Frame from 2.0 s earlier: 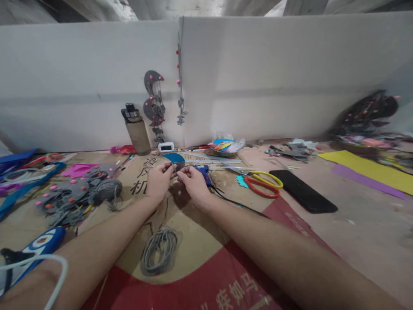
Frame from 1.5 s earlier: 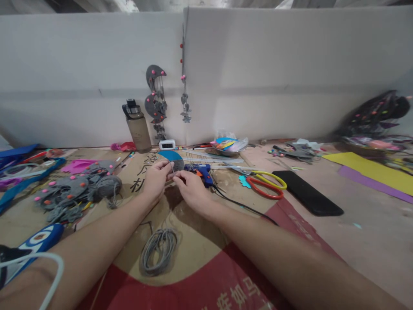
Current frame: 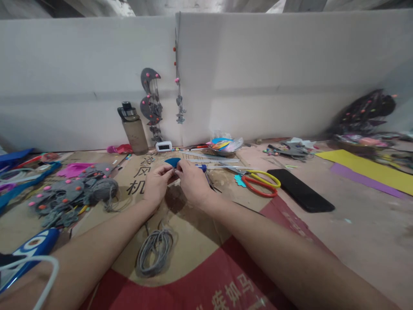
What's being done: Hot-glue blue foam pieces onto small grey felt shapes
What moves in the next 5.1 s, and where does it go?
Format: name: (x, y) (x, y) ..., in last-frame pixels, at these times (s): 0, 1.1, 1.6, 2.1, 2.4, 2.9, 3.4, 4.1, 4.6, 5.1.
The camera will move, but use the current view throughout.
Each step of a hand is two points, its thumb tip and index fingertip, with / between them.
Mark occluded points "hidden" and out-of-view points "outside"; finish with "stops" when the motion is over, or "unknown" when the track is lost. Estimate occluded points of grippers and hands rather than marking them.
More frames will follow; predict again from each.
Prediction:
blue crescent partly wrapped in grey yarn: (173, 164) (168, 160) (164, 159) (160, 159) stops
blue hot glue gun: (203, 168) (203, 168) (193, 171) (201, 153) (189, 161) (183, 166) stops
left hand: (178, 169)/(177, 171) (171, 164)/(166, 166) (167, 163)/(165, 164) stops
right hand: (177, 171)/(177, 172) (176, 172)/(176, 175) (195, 177)/(201, 171) (199, 163)/(201, 157) (185, 172)/(184, 162) (181, 177)/(180, 171) stops

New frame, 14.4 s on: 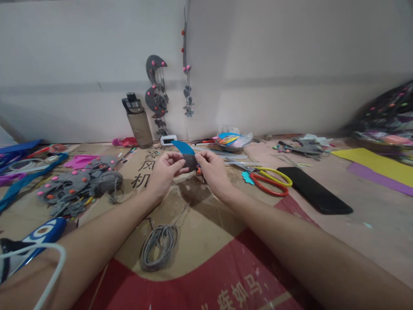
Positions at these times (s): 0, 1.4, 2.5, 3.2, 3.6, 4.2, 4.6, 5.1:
blue crescent partly wrapped in grey yarn: (187, 153) (191, 155) (159, 146) (161, 144) (165, 145) (169, 146) stops
blue hot glue gun: (198, 171) hidden (194, 164) (195, 145) (194, 148) (193, 151) stops
left hand: (186, 160)/(180, 158) (185, 160)/(182, 156) (154, 149)/(153, 150) (157, 147)/(157, 148) (163, 148)/(162, 150) stops
right hand: (198, 154)/(195, 159) (193, 161)/(190, 164) (196, 165)/(202, 164) (192, 160)/(193, 148) (192, 159)/(192, 143) (192, 163)/(193, 152) stops

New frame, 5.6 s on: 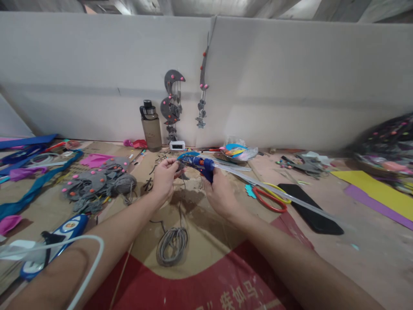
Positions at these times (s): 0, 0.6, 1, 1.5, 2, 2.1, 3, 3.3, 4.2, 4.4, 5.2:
blue crescent partly wrapped in grey yarn: (185, 157) (183, 156) (182, 155) (182, 155) (181, 154) (181, 154) (185, 155) (193, 159) (197, 161) stops
blue hot glue gun: (205, 165) (206, 164) (207, 164) (206, 165) (208, 163) (208, 164) (204, 174) (206, 178) stops
left hand: (181, 160)/(178, 162) (180, 159)/(176, 161) (178, 159)/(174, 160) (179, 159)/(175, 160) (176, 157)/(173, 159) (176, 157)/(172, 159) (179, 158)/(177, 158) (186, 162)/(185, 160) (189, 162)/(187, 161) stops
right hand: (204, 176)/(204, 167) (206, 175)/(206, 167) (206, 175)/(207, 167) (205, 176)/(206, 168) (208, 175)/(208, 165) (208, 174)/(209, 165) (206, 179)/(209, 180) (193, 174)/(198, 168) (201, 167)/(199, 169) (204, 165)/(202, 168) (204, 165)/(203, 169)

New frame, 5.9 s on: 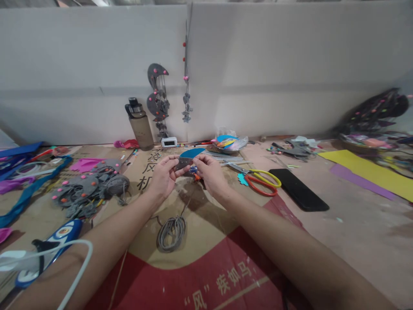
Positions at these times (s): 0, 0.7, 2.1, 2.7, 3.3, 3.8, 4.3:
blue crescent partly wrapped in grey yarn: (188, 156) (187, 157) (186, 158) (173, 150) (148, 142) (136, 135) (140, 133)
loose coil of grey yarn: (171, 233) (171, 233) (171, 233) (180, 220) (202, 190) (201, 198) hidden
left hand: (179, 160)/(179, 158) (177, 160)/(178, 159) (191, 166)/(189, 164) (175, 153)/(172, 157) (150, 143)/(147, 148) (138, 138)/(136, 141) (144, 137)/(141, 140)
right hand: (194, 159)/(195, 162) (192, 161)/(192, 163) (193, 164)/(196, 162) (185, 169)/(186, 170) (202, 163)/(192, 162) (250, 146)/(220, 154) unknown

